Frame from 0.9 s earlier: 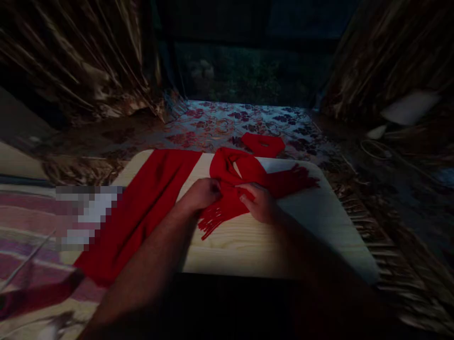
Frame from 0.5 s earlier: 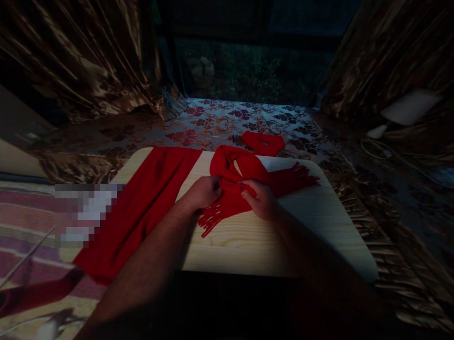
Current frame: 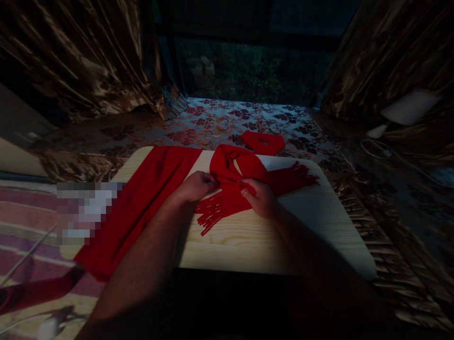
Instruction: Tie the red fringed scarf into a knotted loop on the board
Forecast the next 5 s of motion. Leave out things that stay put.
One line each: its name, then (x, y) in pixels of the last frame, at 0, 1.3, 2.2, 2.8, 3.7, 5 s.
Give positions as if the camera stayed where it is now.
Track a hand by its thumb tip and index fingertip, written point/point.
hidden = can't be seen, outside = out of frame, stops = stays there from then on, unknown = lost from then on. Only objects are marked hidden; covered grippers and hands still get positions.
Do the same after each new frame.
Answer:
red fringed scarf: (240, 184) (250, 184) (254, 173) (253, 180) (253, 179) (251, 185)
left hand: (216, 187)/(217, 190) (235, 184)/(235, 170) (249, 191)/(249, 183) (246, 187)/(247, 183) (233, 177)/(240, 176) (212, 168)/(211, 172)
right hand: (242, 190)/(237, 183) (291, 166)/(287, 171) (244, 184)/(247, 183) (250, 179)/(252, 181) (268, 172)/(270, 165) (295, 168)/(292, 171)

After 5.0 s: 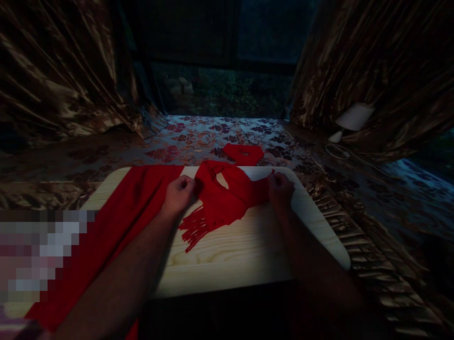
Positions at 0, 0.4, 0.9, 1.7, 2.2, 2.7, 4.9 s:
red fringed scarf: (233, 196) (232, 197) (231, 197) (224, 196) (231, 191) (232, 187) (237, 184)
left hand: (193, 184)/(193, 188) (203, 191)/(203, 196) (205, 193)/(204, 197) (208, 198)/(209, 186) (222, 206)/(223, 189) (224, 210)/(226, 200) (181, 177)/(184, 177)
right hand: (271, 176)/(269, 179) (246, 191)/(245, 196) (236, 202)/(244, 207) (233, 212)/(230, 212) (236, 198)/(235, 200) (224, 209)/(231, 212) (279, 174)/(283, 170)

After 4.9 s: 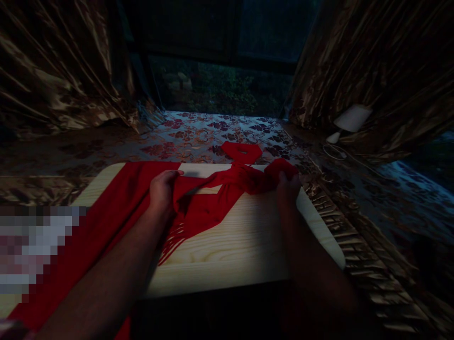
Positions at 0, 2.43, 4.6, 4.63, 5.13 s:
red fringed scarf: (235, 182) (239, 194) (226, 189) (227, 189) (234, 187)
left hand: (177, 173)/(181, 173) (147, 173)/(145, 174) (129, 167)/(121, 176) (135, 169)/(126, 178) (208, 220)/(214, 201)
right hand: (277, 173)/(281, 169) (262, 187)/(260, 176) (245, 191)/(241, 188) stops

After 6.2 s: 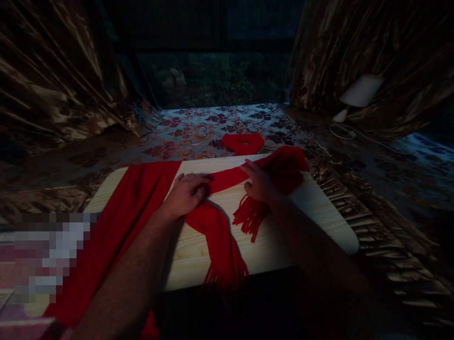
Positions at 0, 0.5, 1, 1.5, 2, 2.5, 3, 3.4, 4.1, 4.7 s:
left hand: (205, 190)/(211, 183) (204, 188)/(207, 177) stops
right hand: (248, 183)/(239, 168) (226, 234)/(211, 222) (229, 237)/(238, 229) (247, 234)/(228, 237) (230, 228)/(249, 224) (264, 243)/(255, 240) (230, 249)/(237, 252) (229, 272)/(234, 277) (223, 266)/(224, 261) (237, 257)/(234, 250)

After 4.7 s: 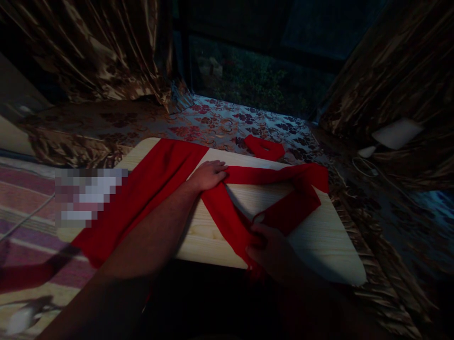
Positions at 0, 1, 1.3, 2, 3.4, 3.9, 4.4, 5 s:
red fringed scarf: (261, 177) (262, 176) (262, 176) (261, 176) (263, 176) (265, 170) (268, 175) (250, 188)
left hand: (226, 173)/(229, 168) (225, 176)/(229, 170) (223, 185)/(227, 187) (218, 185)/(219, 188) (233, 190)/(238, 175) (233, 190)/(238, 176) (234, 190)/(238, 176) (231, 186)/(237, 177)
right hand: (250, 250)/(246, 243) (244, 252)/(258, 267) (243, 252)/(256, 262) (244, 248)/(256, 262) (293, 195)/(291, 175) unknown

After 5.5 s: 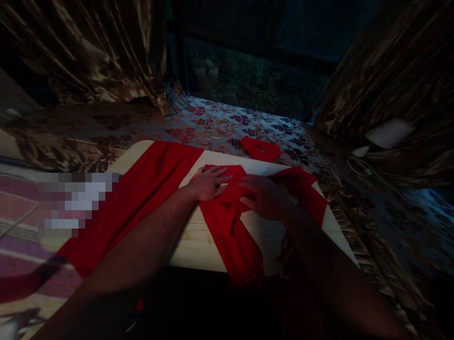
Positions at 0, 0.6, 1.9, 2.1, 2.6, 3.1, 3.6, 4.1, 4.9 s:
red fringed scarf: (238, 192) (243, 197) (270, 177) (266, 179) (267, 179) (262, 182) (258, 188) (262, 186) (262, 189)
right hand: (245, 199)/(237, 185) (271, 200)/(265, 196) (290, 211)/(294, 213) (270, 206)/(278, 205) (273, 213)/(261, 199) (267, 199)/(265, 175) (262, 187)/(256, 174) (279, 174)/(272, 171) (290, 200)/(275, 191)

